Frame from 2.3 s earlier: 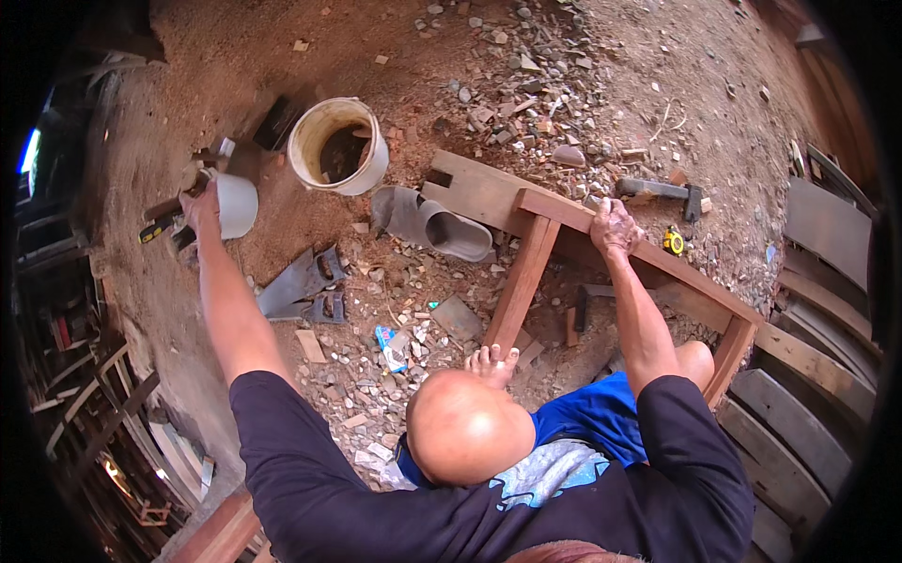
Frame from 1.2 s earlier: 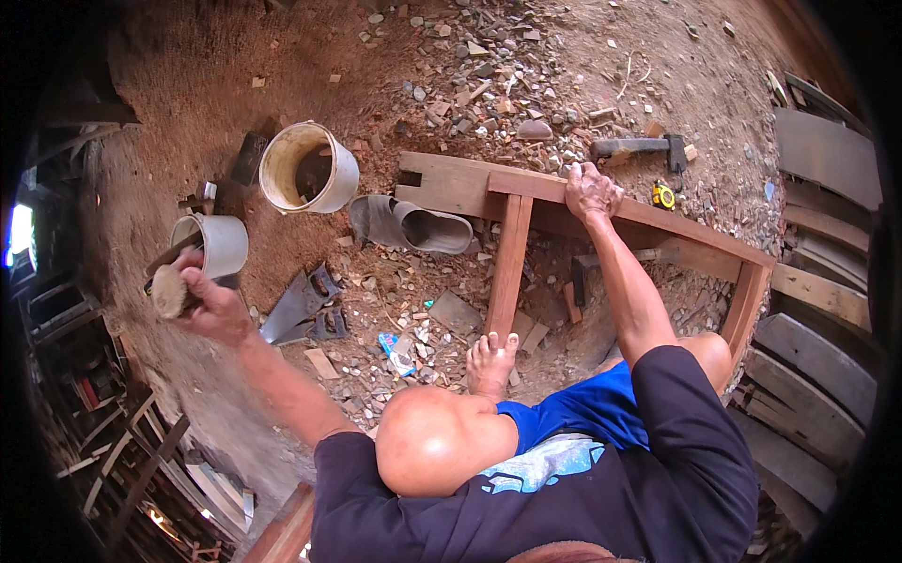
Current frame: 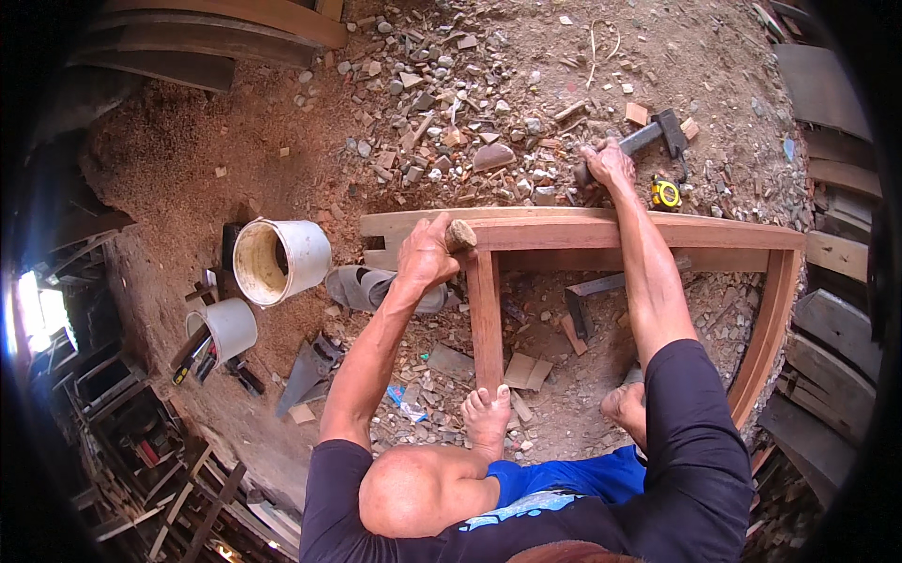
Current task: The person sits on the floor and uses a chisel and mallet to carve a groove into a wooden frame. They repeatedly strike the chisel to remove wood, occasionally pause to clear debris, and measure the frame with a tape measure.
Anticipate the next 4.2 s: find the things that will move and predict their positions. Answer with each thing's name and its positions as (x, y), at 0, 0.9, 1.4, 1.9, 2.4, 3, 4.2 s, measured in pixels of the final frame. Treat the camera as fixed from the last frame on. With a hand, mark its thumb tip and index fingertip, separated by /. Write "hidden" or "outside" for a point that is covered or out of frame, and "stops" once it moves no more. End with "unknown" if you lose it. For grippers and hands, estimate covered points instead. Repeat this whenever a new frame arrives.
wooden-handled chisel: (458, 236) (464, 217) (469, 222) (467, 216) (435, 219) (549, 343) (532, 209)
dark hatchet used as a mallet: (645, 138) (588, 322) (534, 329) (545, 325) (561, 326) (558, 364) (596, 349)
left hand: (471, 255)/(454, 224) (478, 233)/(463, 212) (478, 235)/(461, 216) (477, 233)/(461, 209) (459, 230)/(439, 214) (546, 358)/(564, 337) (576, 239)/(557, 218)
right hand: (585, 147)/(602, 143) (573, 314)/(576, 309) (507, 314)/(514, 326) (518, 314)/(529, 322) (537, 329)/(545, 328) (552, 345)/(558, 344) (563, 369)/(575, 354)

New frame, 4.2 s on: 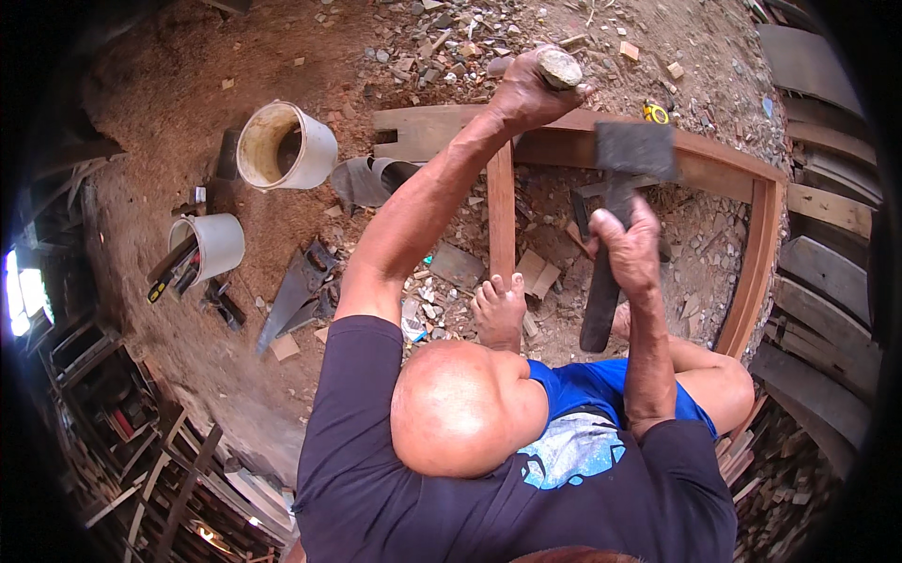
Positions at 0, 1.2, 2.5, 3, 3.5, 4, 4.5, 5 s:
wooden-handled chisel: (555, 70) (547, 78) (539, 104) (559, 81) (551, 78) stops
dark hatchet used as a mallet: (620, 197) (753, 189) (609, 123) (694, 153) (711, 151) stops
left hand: (593, 94)/(576, 79) (570, 101)/(560, 86) (571, 125)/(581, 102) (578, 106)/(569, 89) (572, 102)/(565, 84) stops
right hand: (593, 213)/(601, 204) (714, 200)/(726, 160) (608, 153)/(623, 124) (649, 164)/(667, 147) (667, 161)/(677, 155) (668, 160)/(677, 152) (668, 162)/(676, 149) (671, 161)/(682, 146)

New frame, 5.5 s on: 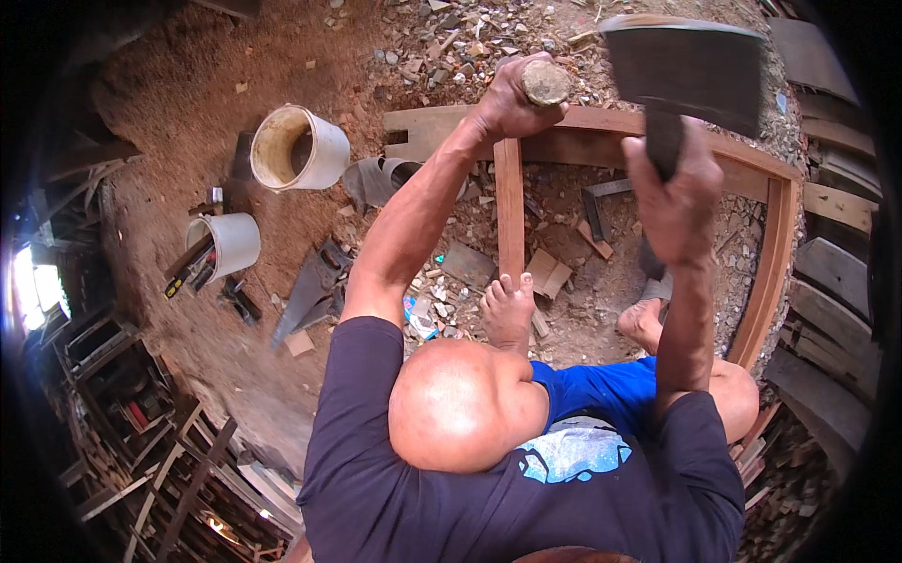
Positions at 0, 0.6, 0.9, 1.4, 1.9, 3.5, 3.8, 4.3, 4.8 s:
wooden-handled chisel: (543, 84) (541, 110) (570, 69) (563, 62) (576, 71) (559, 100) (551, 89) (520, 107) (563, 77)
dark hatchet used as a mallet: (667, 127) (621, 135) (730, 150) (753, 165) (745, 151) (644, 132) (636, 119) (588, 112) (680, 136)
left hand: (565, 108)/(564, 84) (564, 128)/(568, 97) (595, 93)/(582, 70) (588, 84)/(577, 67) (596, 93)/(589, 77) (583, 121)/(584, 91) (577, 113)/(577, 86) (556, 122)/(560, 91) (592, 102)/(583, 74)
right hand: (634, 139)/(654, 116) (612, 166)/(627, 136) (688, 159)/(698, 148) (710, 170)/(719, 161) (702, 153)/(710, 148) (622, 151)/(641, 126) (612, 147)/(630, 112) (598, 158)/(616, 136) (647, 160)/(663, 137)

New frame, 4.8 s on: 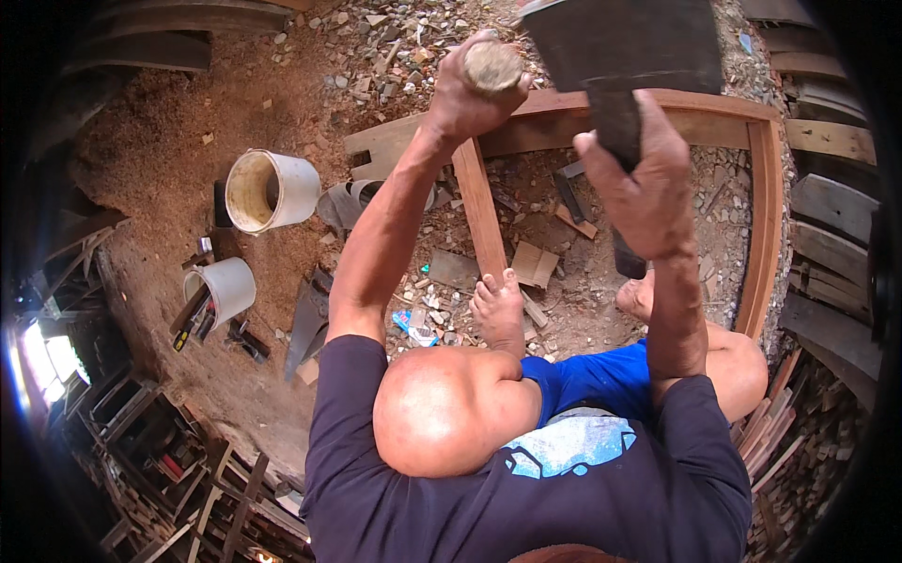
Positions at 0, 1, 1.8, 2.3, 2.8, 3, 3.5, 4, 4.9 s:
wooden-handled chisel: (490, 69) (497, 71) (499, 76) (507, 90) (500, 87) (466, 110) (459, 98) (485, 70) (485, 122)
dark hatchet used as a mallet: (615, 101) (658, 89) (597, 93) (569, 96) (600, 99) (528, 100) (554, 114) (664, 111) (542, 118)
left hand: (527, 86)/(511, 60) (522, 83)/(507, 71) (524, 94)/(518, 69) (542, 100)/(533, 73) (527, 105)/(520, 78) (508, 113)/(504, 82) (506, 105)/(497, 78) (519, 85)/(500, 68) (519, 119)/(516, 93)
right hand: (583, 137)/(597, 107) (607, 109)/(621, 94) (569, 123)/(587, 93) (578, 131)/(594, 105) (578, 126)/(590, 99) (551, 142)/(560, 109) (549, 153)/(557, 113) (619, 128)/(630, 112) (556, 142)/(562, 111)

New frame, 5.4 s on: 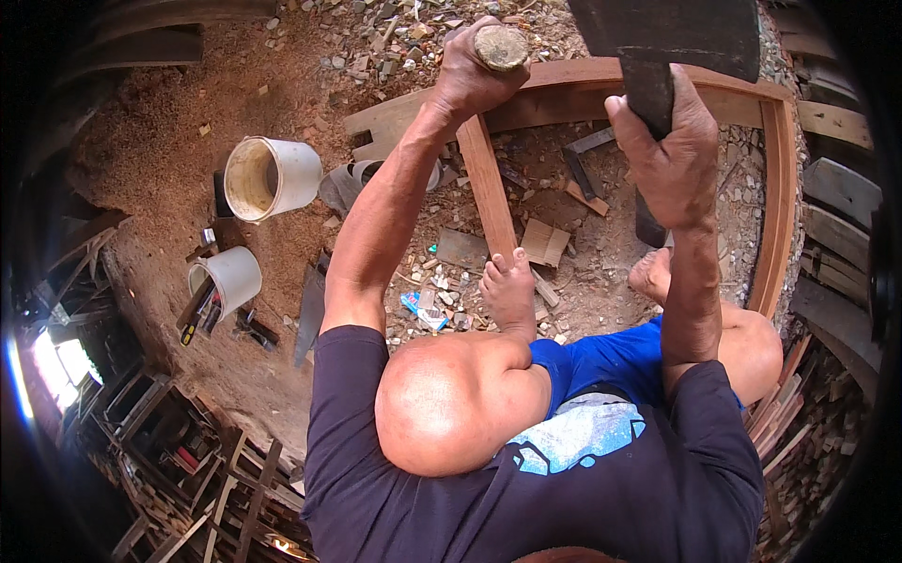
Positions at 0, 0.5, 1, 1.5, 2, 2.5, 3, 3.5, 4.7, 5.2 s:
wooden-handled chisel: (499, 49) (505, 82) (508, 87) (514, 56) (504, 71) (506, 41) (518, 52) (524, 73) (502, 39) (498, 37)
dark hatchet used as a mallet: (648, 79) (563, 82) (577, 82) (676, 91) (590, 93) (680, 88) (666, 77) (581, 73) (712, 103) (727, 91)
left hand: (529, 61)/(511, 49) (541, 91)/(536, 53) (536, 92)/(534, 63) (545, 69)/(527, 55) (539, 81)/(525, 62) (534, 58)/(518, 41) (545, 68)/(530, 52) (554, 80)/(545, 59) (540, 57)/(521, 38) (531, 58)/(518, 40)
right hand: (611, 99)/(627, 67) (577, 116)/(586, 85) (569, 116)/(583, 80) (630, 104)/(646, 80) (579, 123)/(594, 89) (637, 99)/(648, 90) (622, 91)/(637, 77) (591, 111)/(606, 84) (668, 111)/(674, 103) (675, 93)/(681, 84)

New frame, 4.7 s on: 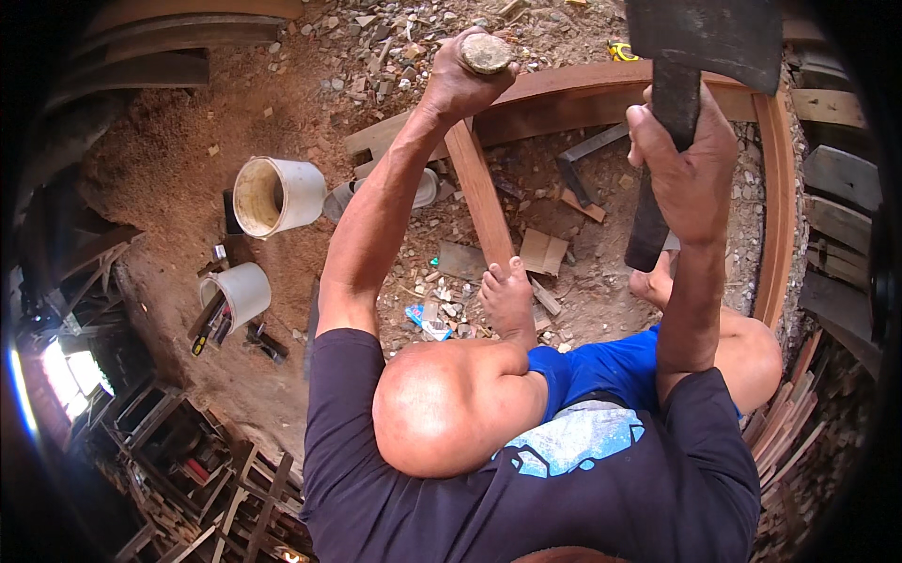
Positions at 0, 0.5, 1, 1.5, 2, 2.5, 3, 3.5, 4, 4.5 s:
wooden-handled chisel: (483, 55) (479, 52) (501, 82) (463, 102) (457, 92) (457, 88) (487, 89) (478, 113) (482, 114) (446, 90)
dark hatchet used as a mallet: (678, 93) (691, 79) (562, 70) (525, 85) (577, 75) (558, 94) (624, 67) (514, 91) (513, 88) (568, 134)
left hand: (520, 69)/(502, 52) (512, 70)/(499, 55) (527, 98)/(519, 76) (498, 109)/(488, 87) (495, 104)/(480, 86) (501, 98)/(486, 67) (507, 108)/(496, 89) (508, 119)/(504, 85) (509, 126)/(506, 101) (489, 90)/(470, 81)
right hand: (634, 107)/(642, 98) (637, 88)/(646, 79) (562, 109)/(577, 86) (545, 130)/(552, 91) (552, 114)/(568, 78) (549, 134)/(563, 97) (595, 94)/(611, 73) (530, 130)/(541, 100) (527, 136)/(535, 100) (555, 161)/(567, 157)

